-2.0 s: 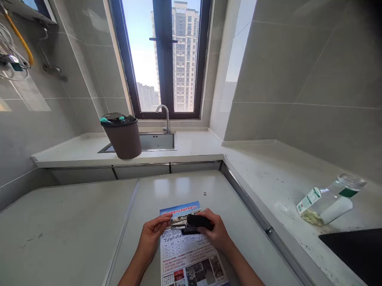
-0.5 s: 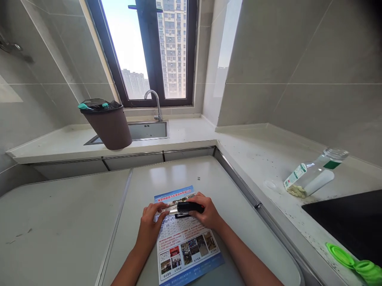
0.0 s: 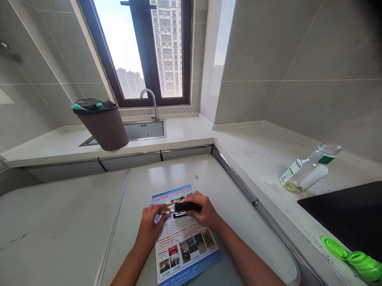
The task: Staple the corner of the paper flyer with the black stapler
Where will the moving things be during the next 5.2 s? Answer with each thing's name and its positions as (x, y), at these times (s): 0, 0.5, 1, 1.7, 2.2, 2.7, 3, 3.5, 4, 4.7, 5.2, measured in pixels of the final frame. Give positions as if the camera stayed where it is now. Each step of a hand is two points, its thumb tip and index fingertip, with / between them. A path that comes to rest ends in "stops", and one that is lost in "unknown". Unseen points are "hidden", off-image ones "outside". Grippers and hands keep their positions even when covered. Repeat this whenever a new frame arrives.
black stapler: (186, 208) (188, 206) (184, 218) (200, 189) (200, 193) (198, 200) (198, 200) (194, 203) (193, 205) (193, 208) (200, 196)
blue and white paper flyer: (183, 234) (183, 234) (183, 234) (180, 232) (173, 239) (170, 241) (171, 238) (173, 238) (172, 237) (173, 238) (177, 231)
left hand: (167, 213)/(168, 210) (165, 213)/(167, 211) (171, 220)/(171, 219) (162, 209)/(159, 199) (155, 208)/(159, 202) (146, 203)/(150, 198) (145, 204)/(149, 199) (147, 204)/(152, 199) (147, 204)/(152, 199) (148, 204)/(152, 199) (153, 207)/(154, 195)
right hand: (187, 213)/(184, 203) (189, 211)/(187, 201) (184, 225)/(181, 212) (204, 191)/(200, 183) (205, 194)/(198, 185) (196, 194)/(195, 194) (196, 195)/(194, 196) (189, 200)/(188, 201) (189, 200)/(188, 201) (187, 203)/(186, 206) (203, 199)/(196, 192)

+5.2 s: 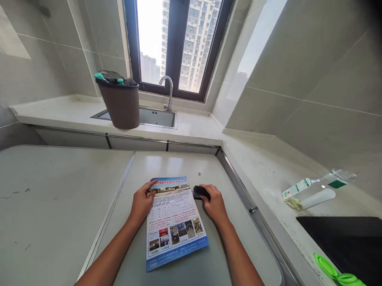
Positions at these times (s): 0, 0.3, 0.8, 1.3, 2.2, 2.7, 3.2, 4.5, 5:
black stapler: (202, 192) (207, 188) (168, 207) (202, 204) (205, 206) stops
blue and white paper flyer: (174, 219) (171, 221) (169, 219) (199, 215) stops
left hand: (155, 191)/(157, 181) (155, 192)/(159, 182) (153, 188)/(157, 183) (144, 182)/(146, 195) (139, 181)/(133, 198) (135, 183)/(130, 201) (135, 183)/(129, 199) (72, 188)/(76, 204) (73, 187)/(77, 203)
right hand: (204, 196)/(199, 187) (210, 190)/(210, 181) (173, 214)/(167, 202) (203, 209)/(200, 198) (208, 176)/(208, 182) (199, 182)/(198, 174) (197, 183)/(197, 172) (165, 177)/(164, 184) (215, 189)/(215, 196)

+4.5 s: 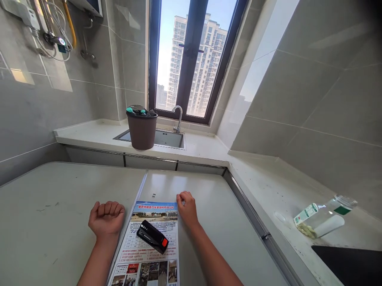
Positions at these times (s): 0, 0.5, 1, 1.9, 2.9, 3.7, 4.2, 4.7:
black stapler: (153, 236) (153, 236) (153, 236) (179, 232) (190, 218) stops
left hand: (102, 203)/(101, 218) (103, 202)/(102, 217) (102, 203)/(102, 217) (134, 198)/(125, 215) (174, 230)/(181, 219) (173, 228)/(180, 222) stops
right hand: (179, 196)/(177, 202) (226, 211)/(226, 218) (226, 210)/(226, 218) (181, 240)/(179, 231) (193, 222)/(188, 214) (205, 210)/(203, 221) (205, 211)/(211, 224) (204, 210)/(207, 221)

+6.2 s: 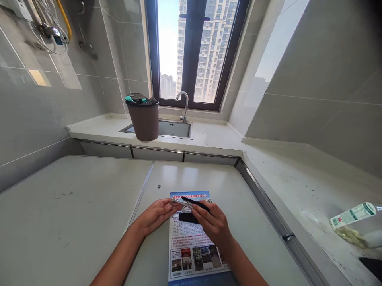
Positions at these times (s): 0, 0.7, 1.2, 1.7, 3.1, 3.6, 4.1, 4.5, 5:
black stapler: (193, 210) (197, 203) (198, 205) stops
small strip of staples: hidden (173, 201) (179, 211) hidden hidden hidden (227, 191) stops
left hand: (174, 206)/(181, 199) (173, 200)/(172, 209) (179, 209)/(178, 219) (184, 224)/(174, 236) (162, 194)/(160, 199) (163, 197)/(164, 187) (160, 197)/(165, 197) (166, 196)/(171, 196) (168, 199)/(174, 200)
right hand: (199, 215)/(190, 212) (198, 208)/(199, 201) (198, 208)/(200, 201) (186, 226)/(175, 226) (227, 196)/(225, 198) (224, 198)/(221, 195) (215, 199)/(211, 199) (199, 212)/(196, 196) (202, 211)/(196, 200)

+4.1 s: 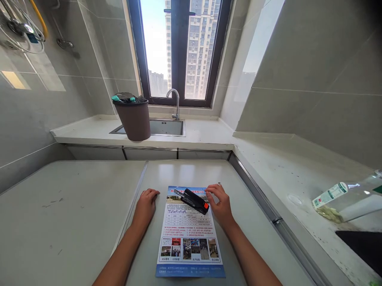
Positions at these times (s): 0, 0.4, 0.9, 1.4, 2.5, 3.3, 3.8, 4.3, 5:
black stapler: (195, 201) (192, 200) (192, 202) (193, 203) (190, 208) (190, 218) (191, 208) (212, 188) (206, 196)
blue and white paper flyer: (189, 228) (189, 228) (189, 228) (189, 228) (189, 228) (189, 228) (189, 228) (185, 238) (176, 228)
left hand: (155, 196)/(160, 195) (160, 195)/(165, 194) (163, 197)/(168, 197) (163, 198)/(170, 200) (173, 207)/(176, 204) (178, 219)/(177, 211) (177, 208)/(178, 201) (167, 206)/(171, 201) (154, 196)/(163, 193)
right hand: (208, 192)/(204, 193) (193, 207)/(190, 191) (196, 206)/(190, 195) (195, 207)/(190, 197) (192, 213)/(186, 202) (191, 223)/(185, 211) (191, 212)/(187, 201) (213, 189)/(212, 182) (208, 195)/(203, 188)

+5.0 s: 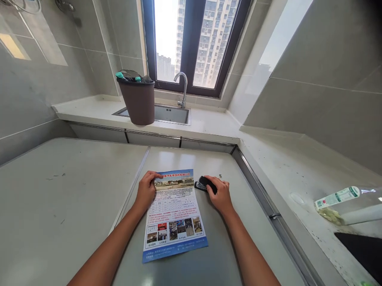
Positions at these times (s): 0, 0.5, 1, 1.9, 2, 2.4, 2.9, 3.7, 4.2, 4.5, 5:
black stapler: (206, 185) (201, 192) (199, 193) (199, 193) (199, 193) (196, 194) (205, 186) (174, 195) (218, 206) (222, 209) (223, 208)
blue and white paper flyer: (174, 212) (174, 214) (174, 214) (174, 215) (174, 215) (173, 215) (175, 214) (174, 216) (217, 221) stops
right hand: (208, 184)/(204, 178) (198, 192)/(195, 186) (197, 194)/(192, 187) (197, 194)/(191, 188) (198, 194)/(192, 189) (199, 196)/(192, 192) (212, 190)/(207, 182) (180, 203)/(175, 194) (223, 209)/(220, 199) (230, 203)/(231, 194) (236, 192)/(237, 196)

